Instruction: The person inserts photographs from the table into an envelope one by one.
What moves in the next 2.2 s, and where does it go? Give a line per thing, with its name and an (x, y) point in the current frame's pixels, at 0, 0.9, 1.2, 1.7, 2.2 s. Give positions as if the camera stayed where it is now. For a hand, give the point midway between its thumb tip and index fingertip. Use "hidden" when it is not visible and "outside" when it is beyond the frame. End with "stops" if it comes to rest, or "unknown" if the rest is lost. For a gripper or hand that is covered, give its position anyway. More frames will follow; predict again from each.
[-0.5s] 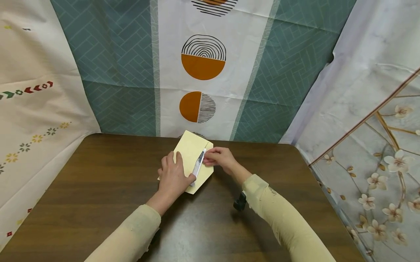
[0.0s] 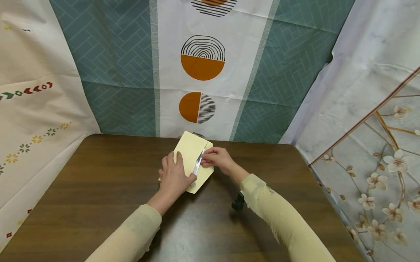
pale yellow envelope: (190, 160) (187, 159) (185, 161) (184, 167) (183, 171)
white-bordered photograph: (198, 165) (195, 163) (193, 166) (192, 171) (191, 174)
left hand: (184, 164) (182, 163) (179, 165) (178, 170) (178, 173)
right hand: (200, 156) (203, 155) (213, 154) (226, 159) (233, 163)

